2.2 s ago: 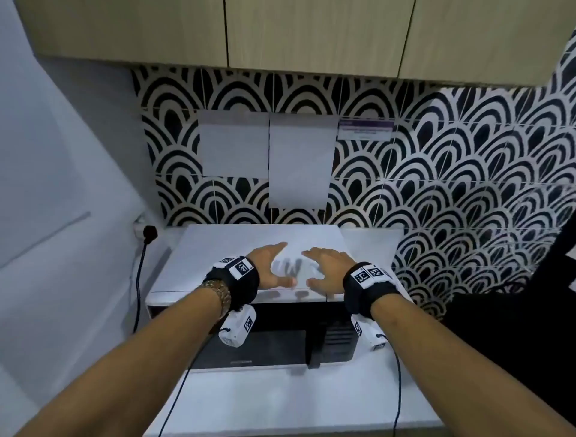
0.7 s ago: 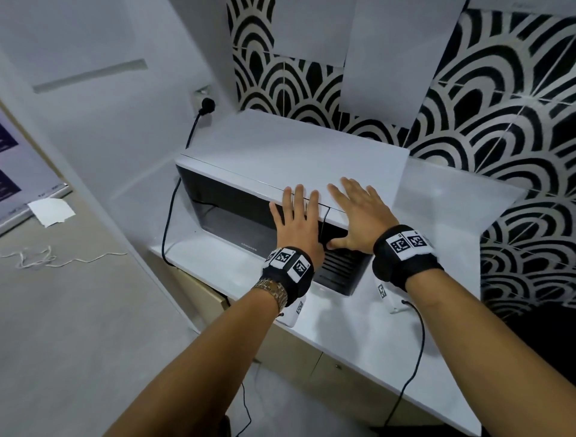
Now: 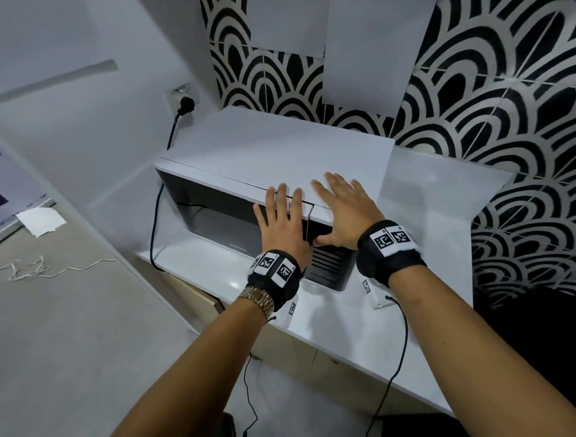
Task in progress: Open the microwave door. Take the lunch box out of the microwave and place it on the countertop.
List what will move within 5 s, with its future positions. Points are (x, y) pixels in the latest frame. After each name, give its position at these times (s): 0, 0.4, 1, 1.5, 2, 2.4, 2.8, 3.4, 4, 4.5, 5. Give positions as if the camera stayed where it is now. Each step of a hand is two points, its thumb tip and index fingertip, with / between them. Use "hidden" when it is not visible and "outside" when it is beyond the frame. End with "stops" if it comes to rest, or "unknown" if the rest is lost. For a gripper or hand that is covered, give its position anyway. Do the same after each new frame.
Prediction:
microwave door with dark glass: (230, 216) (221, 222) (194, 235) (143, 252) (107, 260) (89, 252) (93, 246) stops
green lunch box with yellow lid: hidden hidden (261, 207) (261, 207) (261, 207) (261, 207) (261, 207) (255, 207) (252, 212) (242, 254) (240, 275)
left hand: (311, 240)/(298, 190) (289, 274)/(281, 219) (275, 271)/(246, 246) (206, 295)/(161, 264) (164, 280)/(117, 246) (149, 262)/(105, 225) (183, 258)/(171, 217) (214, 280)/(224, 252) (215, 289)/(227, 253) (198, 248)/(207, 247) (207, 246)/(214, 247)
right hand: (314, 241)/(316, 178) (314, 242)/(317, 179) (310, 236)/(313, 190) (306, 239)/(315, 196) (252, 276)/(250, 235) (257, 268)/(259, 235) (234, 234)/(246, 211) (234, 214)/(245, 217) (236, 218)/(251, 221) (219, 279)/(231, 229) (209, 295)/(231, 252)

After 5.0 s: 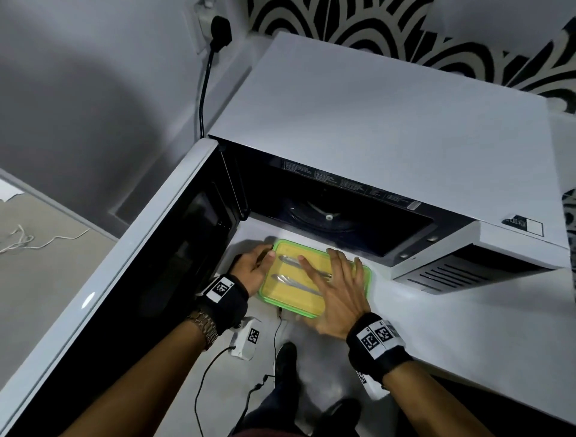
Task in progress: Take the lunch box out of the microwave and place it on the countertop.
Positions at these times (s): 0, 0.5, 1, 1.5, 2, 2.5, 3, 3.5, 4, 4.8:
green lunch box with yellow lid: (313, 280) (315, 283) (350, 308) (423, 338) (490, 348) (514, 311) (530, 287) (525, 271) (521, 249) (524, 253)
left hand: (273, 250)/(277, 246) (269, 259)/(273, 258) (304, 281)/(311, 283) (377, 308)/(383, 310) (453, 318)/(454, 315) (497, 297)/(483, 283) (529, 322)/(529, 274) (519, 339)/(523, 287) (514, 305)/(508, 255) (524, 316)/(519, 261)
right hand: (293, 318)/(305, 256) (371, 293)/(370, 288) (412, 323)/(409, 318) (496, 358)/(492, 351) (574, 374)/(567, 367) outside outside (554, 334)/(571, 306) (542, 315)/(560, 286) (528, 326)/(538, 297)

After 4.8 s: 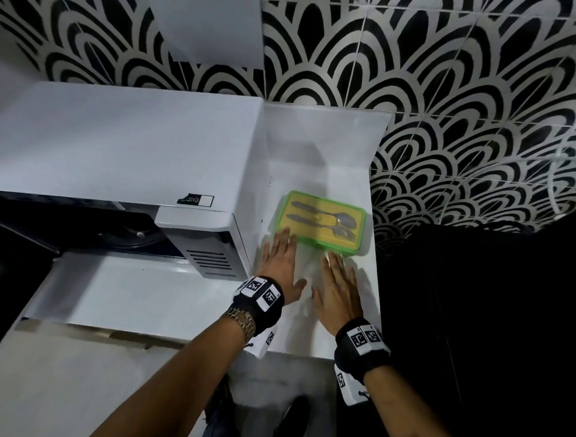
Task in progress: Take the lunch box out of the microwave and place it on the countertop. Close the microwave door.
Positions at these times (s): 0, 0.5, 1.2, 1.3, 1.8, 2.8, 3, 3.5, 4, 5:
microwave door with dark glass: (18, 268) (18, 268) (18, 268) (18, 268) outside (16, 283) (30, 262) (45, 249) (49, 244) (38, 240)
left hand: (306, 279)/(293, 233) (248, 337)/(242, 288) outside outside outside (54, 327)/(75, 275) (87, 295)/(103, 245) (128, 263)/(127, 216) (131, 233)/(136, 192) (132, 225)/(140, 196)
right hand: (317, 287)/(325, 260) (270, 328)/(270, 302) (21, 393)/(18, 356) outside outside (127, 326)/(136, 304) (151, 296)/(158, 286) (169, 266)/(171, 261) (169, 262)/(178, 255) (120, 260)/(136, 281)

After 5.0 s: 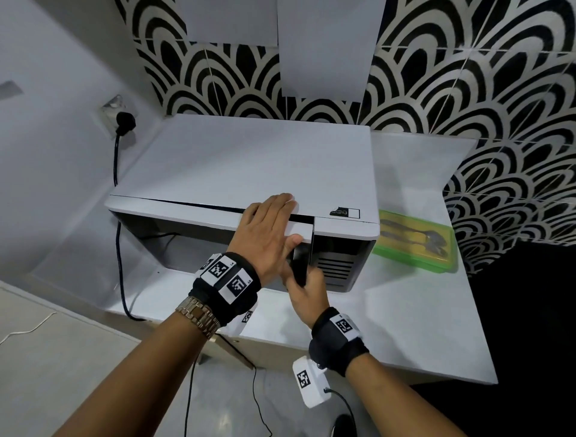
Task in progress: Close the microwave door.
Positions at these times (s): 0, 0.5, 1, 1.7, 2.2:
left hand: (300, 232)/(291, 208) (297, 225)/(292, 206) (297, 226)/(292, 203) (289, 260)/(288, 210) (279, 270)/(287, 211)
right hand: (280, 262)/(288, 282) (282, 259)/(293, 275) (281, 254)/(290, 268) (282, 283)/(301, 267) (328, 279)/(336, 236)

